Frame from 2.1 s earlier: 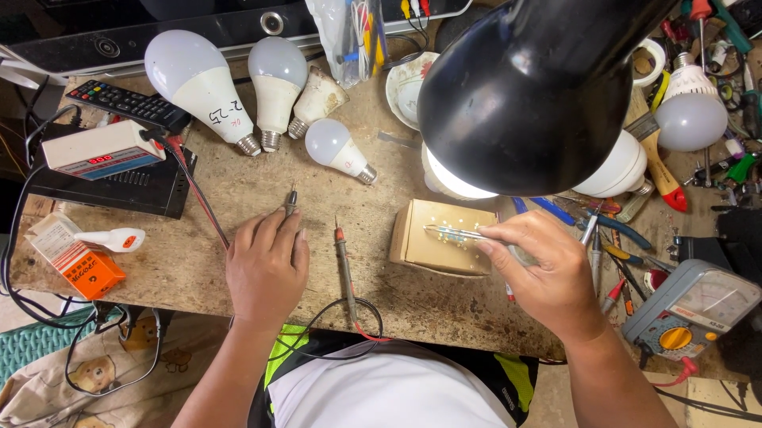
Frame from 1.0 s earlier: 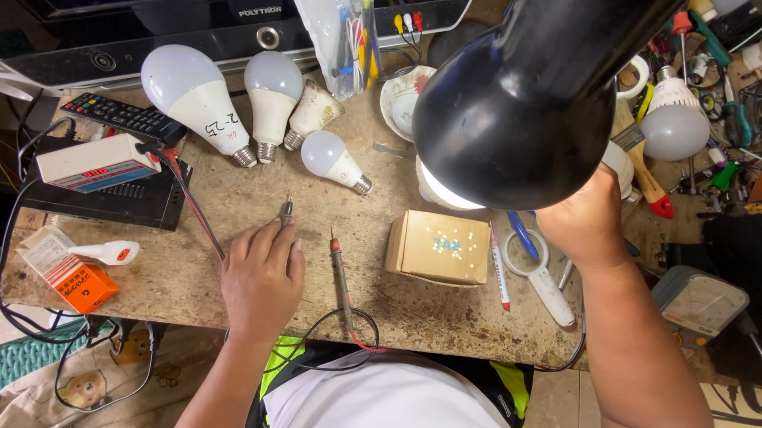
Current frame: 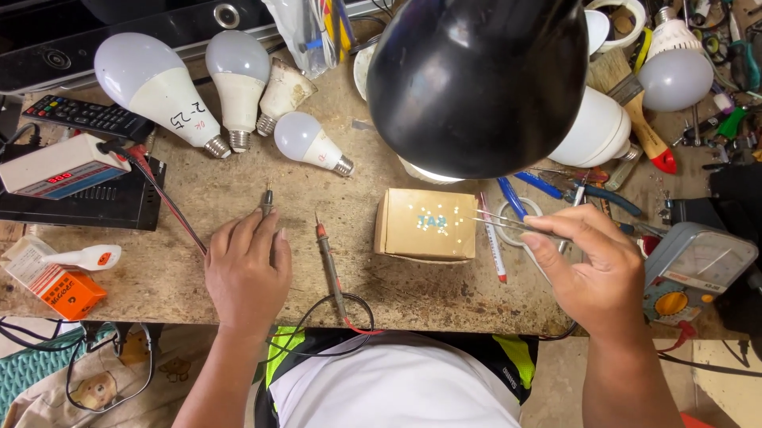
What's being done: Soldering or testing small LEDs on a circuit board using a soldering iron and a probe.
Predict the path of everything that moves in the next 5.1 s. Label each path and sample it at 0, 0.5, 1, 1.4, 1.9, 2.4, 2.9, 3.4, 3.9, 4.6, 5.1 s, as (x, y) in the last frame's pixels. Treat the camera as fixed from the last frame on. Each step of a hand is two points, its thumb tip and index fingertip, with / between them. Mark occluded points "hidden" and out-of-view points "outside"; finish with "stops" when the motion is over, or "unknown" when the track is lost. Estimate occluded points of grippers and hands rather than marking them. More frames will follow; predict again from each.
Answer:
metal tweezers: (510, 222) (543, 223) (529, 226) (529, 226) (529, 226) hidden hidden hidden hidden hidden hidden
grey test probe with black tip and lead: (267, 208) (267, 208) (240, 242) (225, 273) (282, 286) (371, 260) (375, 249) (375, 251) stops
grey test probe with red tip and lead: (330, 269) (330, 269) (330, 269) (326, 314) (585, 268) (538, 261) (523, 263) stops
left hand: (279, 232)/(273, 210) (270, 229)/(264, 212) (228, 255)/(242, 224) (230, 285)/(215, 249) (315, 274)/(313, 248) (392, 256)/(392, 240) (395, 247)/(395, 230) (395, 250)/(397, 233) (399, 253)/(399, 238) (400, 255)/(399, 240) (397, 259)/(394, 247)
right hand: (528, 236)/(533, 222) (546, 232)/(552, 221) (375, 312)/(342, 294) (343, 351)/(337, 349) (564, 260)/(587, 244) (496, 245)/(493, 229) (482, 245)/(476, 239) stops

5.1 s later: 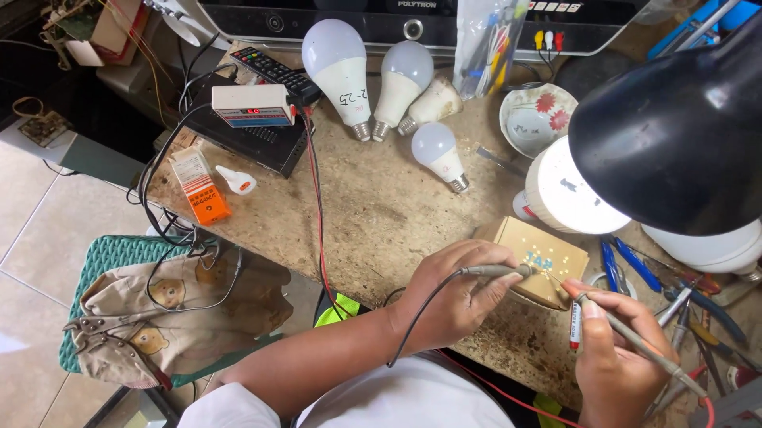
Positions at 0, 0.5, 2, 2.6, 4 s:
metal tweezers: hidden hidden (630, 311) (589, 278) (614, 240)
grey test probe with red tip and lead: (631, 338) (633, 338) (548, 344) stops
right hand: (591, 301)/(585, 297) (590, 302)/(577, 294) (609, 310)/(631, 297) (615, 290)/(603, 271) (630, 252)/(634, 244)

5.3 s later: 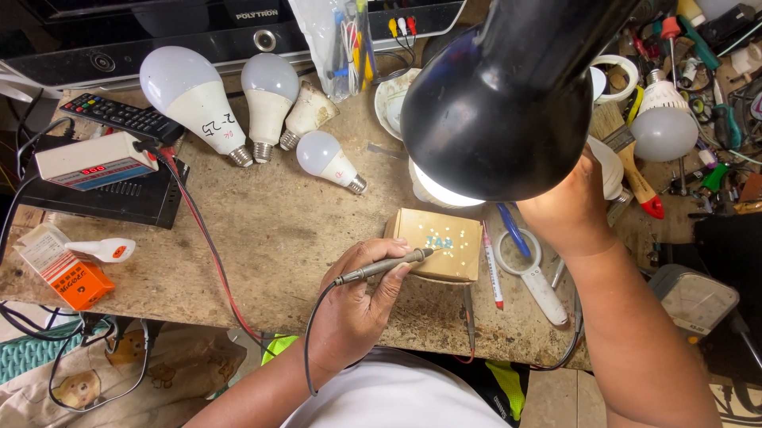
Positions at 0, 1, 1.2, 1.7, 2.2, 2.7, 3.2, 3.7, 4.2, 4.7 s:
grey test probe with black tip and lead: (382, 266) (379, 262) (384, 263) (402, 290) (406, 286) (405, 283) (400, 282) (400, 282) (405, 280) (407, 278)
grey test probe with red tip and lead: (469, 316) (469, 316) (477, 319) (560, 320) (586, 320) (556, 325) (543, 329) (531, 319) stops
left hand: (401, 266)/(404, 253) (400, 263)/(402, 252) (404, 264)/(406, 252) (425, 292)/(425, 280) (428, 285)/(428, 274) (427, 283)/(426, 270) (422, 282)/(420, 269) (420, 282)/(420, 269) (426, 278)/(426, 267) (428, 278)/(426, 267)
right hand: (525, 156)/(523, 154) (534, 253)/(531, 239) (472, 307)/(454, 287) (545, 318)/(551, 311) (572, 317)/(582, 311) (527, 307)/(546, 293) (500, 305)/(499, 291) (491, 292)/(488, 279) (497, 300)/(493, 287) (496, 297)/(491, 286)

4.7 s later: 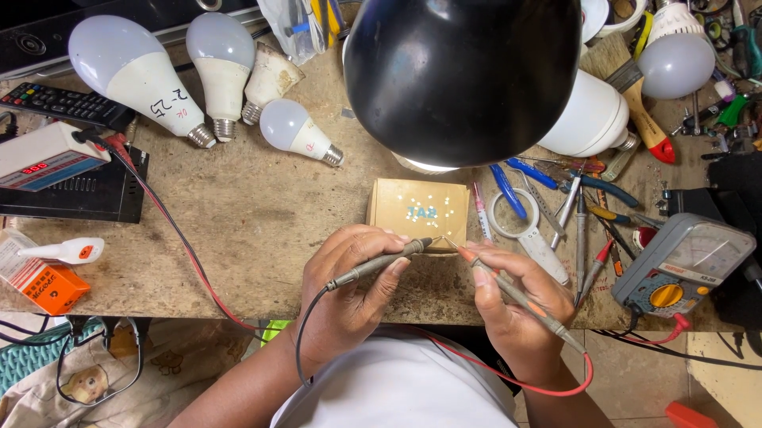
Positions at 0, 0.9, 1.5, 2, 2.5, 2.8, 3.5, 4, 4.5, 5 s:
grey test probe with black tip and lead: (380, 262) (378, 262) (376, 261) (377, 261) (377, 261) (377, 261) (378, 262) (379, 261) (361, 257) (363, 254)
grey test probe with red tip and lead: (520, 297) (518, 304) (516, 300) (517, 304) (516, 302) (517, 304) (515, 308) (519, 310) (494, 295) (484, 286)
left hand: (403, 260)/(400, 248) (400, 259)/(399, 247) (398, 257)/(398, 245) (399, 259)/(398, 247) (399, 259)/(399, 247) (399, 256)/(401, 247) (400, 257)/(401, 248) (400, 259)/(401, 247) (383, 254)/(383, 238) (383, 250)/(383, 237)
right hand: (480, 272)/(476, 260) (480, 273)/(477, 263) (478, 269)/(477, 256) (480, 272)/(479, 260) (479, 271)/(478, 257) (480, 272)/(478, 260) (479, 271)/(475, 261) (479, 273)/(477, 261) (467, 255)/(468, 243) (466, 254)/(465, 241)

